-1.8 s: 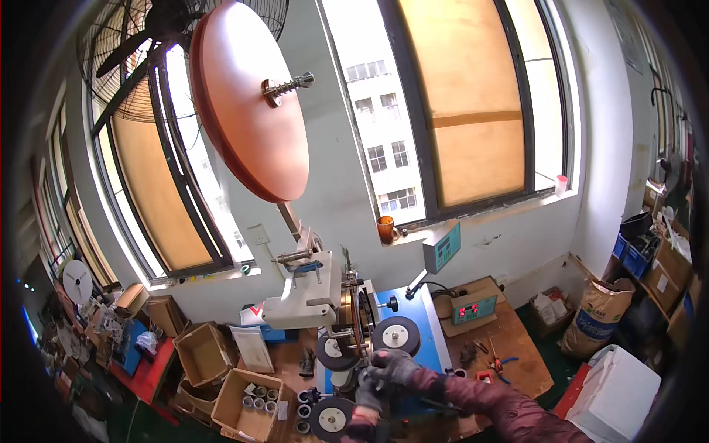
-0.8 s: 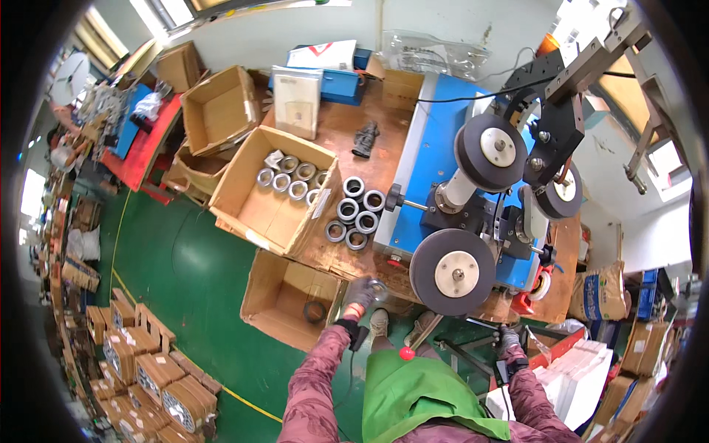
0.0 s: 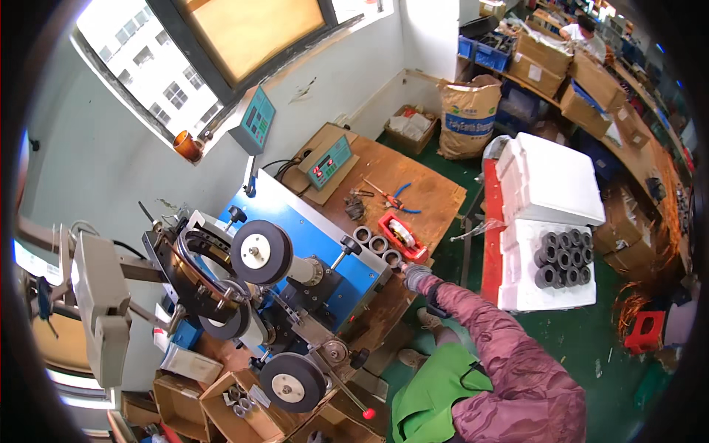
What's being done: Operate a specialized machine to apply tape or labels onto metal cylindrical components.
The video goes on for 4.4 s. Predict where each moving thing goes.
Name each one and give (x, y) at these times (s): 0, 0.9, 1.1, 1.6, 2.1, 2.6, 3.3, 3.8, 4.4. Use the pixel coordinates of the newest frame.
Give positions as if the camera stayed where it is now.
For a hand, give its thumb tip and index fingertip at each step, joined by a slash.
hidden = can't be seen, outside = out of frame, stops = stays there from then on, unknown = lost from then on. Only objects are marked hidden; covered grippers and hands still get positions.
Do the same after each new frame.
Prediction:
gray metal ring: (392, 258) (412, 284) (402, 290) (286, 321) (257, 303) (259, 298) (249, 304) stops
black roller on swing arm with red-knob lever: (290, 385) (290, 385) (290, 385) (290, 385) (290, 385) (290, 385) (290, 385) (299, 327) (300, 309)
left hand: (318, 433)/(318, 430) (345, 442)/(344, 440) outside (312, 440)/(311, 435) (250, 398)/(251, 381) (275, 300)/(275, 290) (335, 411)/(342, 405) (290, 380)/(293, 376) (280, 365)/(278, 364)
right hand: (399, 277)/(402, 272) (408, 298)/(414, 276) (400, 305)/(401, 277) (300, 323)/(279, 303) (271, 312)/(250, 279) (271, 307)/(250, 276) (279, 285)/(248, 288) (281, 293)/(251, 291) (396, 229)/(389, 209)

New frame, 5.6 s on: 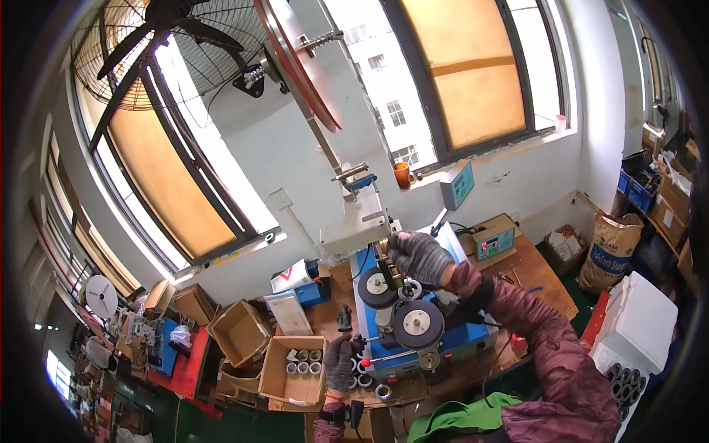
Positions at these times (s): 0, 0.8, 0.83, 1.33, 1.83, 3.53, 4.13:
left hand: (349, 345)/(351, 337) (411, 316)/(411, 314) (408, 313)/(408, 311) (410, 310)/(408, 308) (404, 301)/(402, 300) outside/(396, 440) outside
right hand: (395, 250)/(398, 245) (441, 336)/(441, 331) (442, 335)/(442, 330) (449, 330)/(449, 328) (417, 282)/(415, 278) (410, 284)/(410, 278) (408, 284)/(408, 278)

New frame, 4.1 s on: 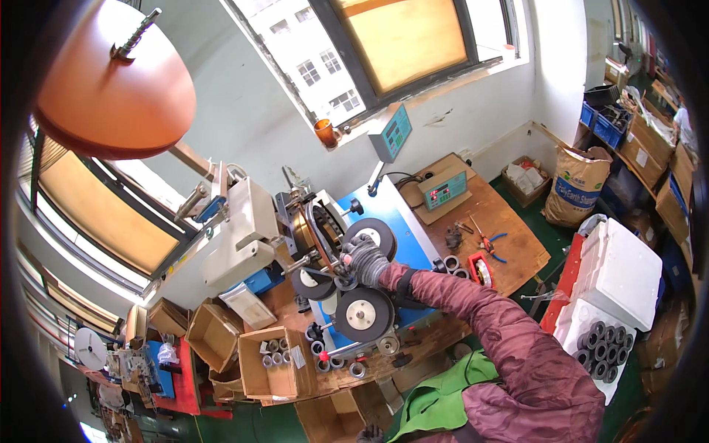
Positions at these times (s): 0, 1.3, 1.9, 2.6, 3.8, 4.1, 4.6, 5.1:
tape-wrapped metal ring: (357, 369) (357, 369) (359, 367) (363, 408) (355, 378) (352, 367) stops
left hand: (377, 417)/(376, 418) (366, 411)/(370, 407) (376, 370)/(374, 362) (368, 407)/(367, 401) (365, 377)/(358, 374) (366, 370)/(359, 360) (359, 402)/(344, 392) (385, 307)/(374, 290)
right hand: (347, 268)/(347, 260) (358, 262)/(353, 252) (372, 249)/(368, 242) (360, 261)/(360, 253) (449, 259)/(450, 257) (469, 307)/(468, 304) (456, 306)/(455, 306) (418, 253)/(416, 257)

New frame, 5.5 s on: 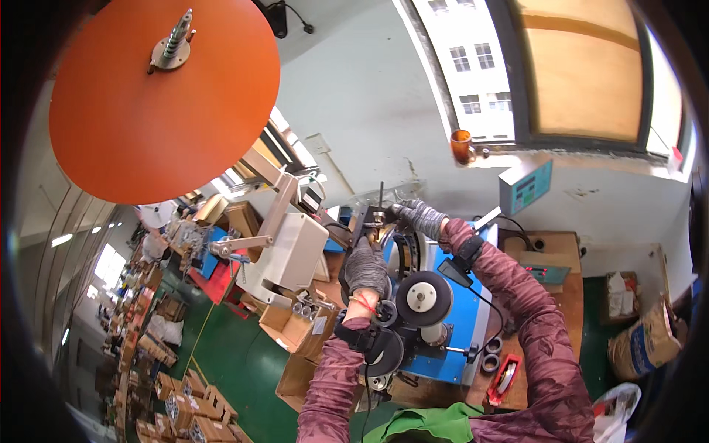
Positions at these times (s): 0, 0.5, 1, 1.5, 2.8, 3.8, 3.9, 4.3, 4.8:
tape-wrapped metal ring: (348, 364) (348, 364) (348, 364) (348, 364) (348, 364) (348, 364) (348, 364) (346, 363) (339, 378)
left hand: (377, 241)/(369, 244) (376, 240)/(369, 244) (377, 240)/(371, 244) (378, 237)/(372, 240) (302, 394)/(307, 391) (346, 405)/(350, 403) (346, 403)/(350, 401) (354, 376)/(358, 366) (348, 377)/(356, 376)
right hand: (394, 208)/(389, 215) (368, 214)/(378, 221) (371, 212)/(372, 217) (370, 210)/(377, 214) (462, 391)/(462, 389) (466, 393)/(464, 392) (467, 396)/(465, 394) (477, 441)/(477, 440) (391, 431)/(394, 430)

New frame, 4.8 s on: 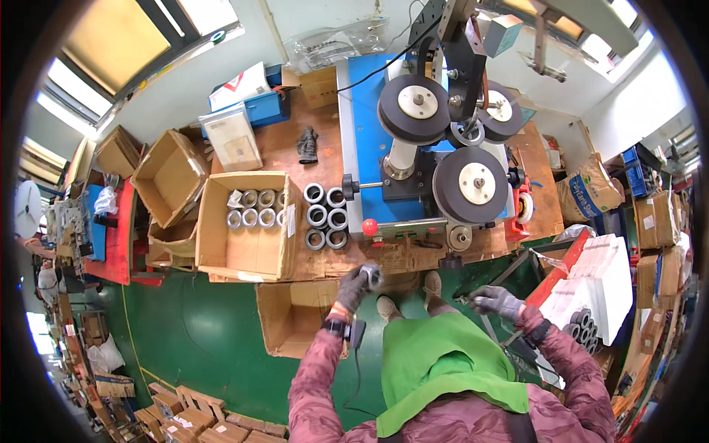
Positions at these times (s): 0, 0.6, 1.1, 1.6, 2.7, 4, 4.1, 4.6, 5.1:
tape-wrapped metal ring: (371, 275) (399, 350) (440, 376) outside (325, 425) (294, 415) (265, 411) (260, 371) (269, 321)
small dark scissors: (428, 244) (428, 244) (428, 244) (428, 244) (428, 244) hidden hidden hidden (324, 314)
left hand: (366, 271)/(370, 267) (409, 353)/(383, 329) (422, 381)/(403, 346) outside/(315, 414) (301, 424)/(309, 405) (304, 417)/(270, 392) (280, 417)/(239, 397) (260, 372)/(241, 354) (272, 325)/(267, 307)
right hand: (477, 301)/(473, 300) (412, 338)/(406, 328) (467, 354)/(456, 346) (475, 324)/(471, 313) (329, 411)/(318, 400) (464, 279)/(464, 276) (453, 269)/(455, 261) (427, 248)/(429, 243) (347, 319)/(342, 306)

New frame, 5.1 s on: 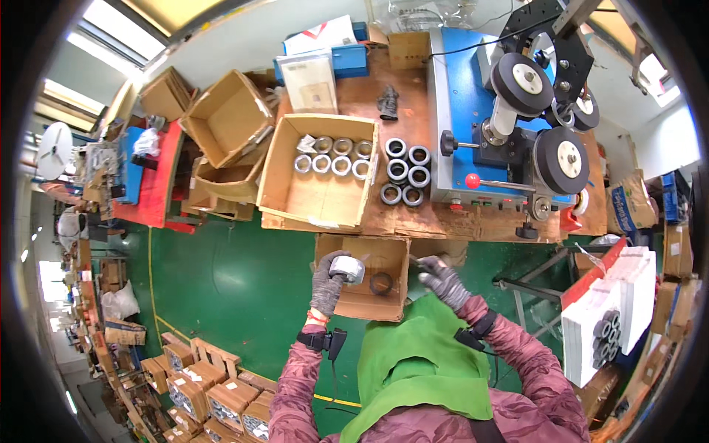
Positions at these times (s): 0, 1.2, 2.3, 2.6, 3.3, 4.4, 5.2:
tape-wrapped metal ring: (347, 269) (369, 290) (377, 286) (374, 291) stops
small dark scissors: (421, 264) (391, 268) (393, 278) (396, 293) (393, 295) (392, 290) (399, 287)
left hand: (345, 274)/(343, 254) (364, 290)/(362, 278) (371, 286)/(384, 282) (370, 293)/(386, 290) (370, 291)/(377, 290) (364, 289)/(368, 288) (370, 295)/(373, 293)
right hand: (425, 277)/(422, 263) (380, 265)/(388, 276) (379, 278)/(386, 277) (384, 279)/(389, 294) (380, 282)/(387, 294) (379, 277)/(387, 291) (384, 274)/(393, 285)

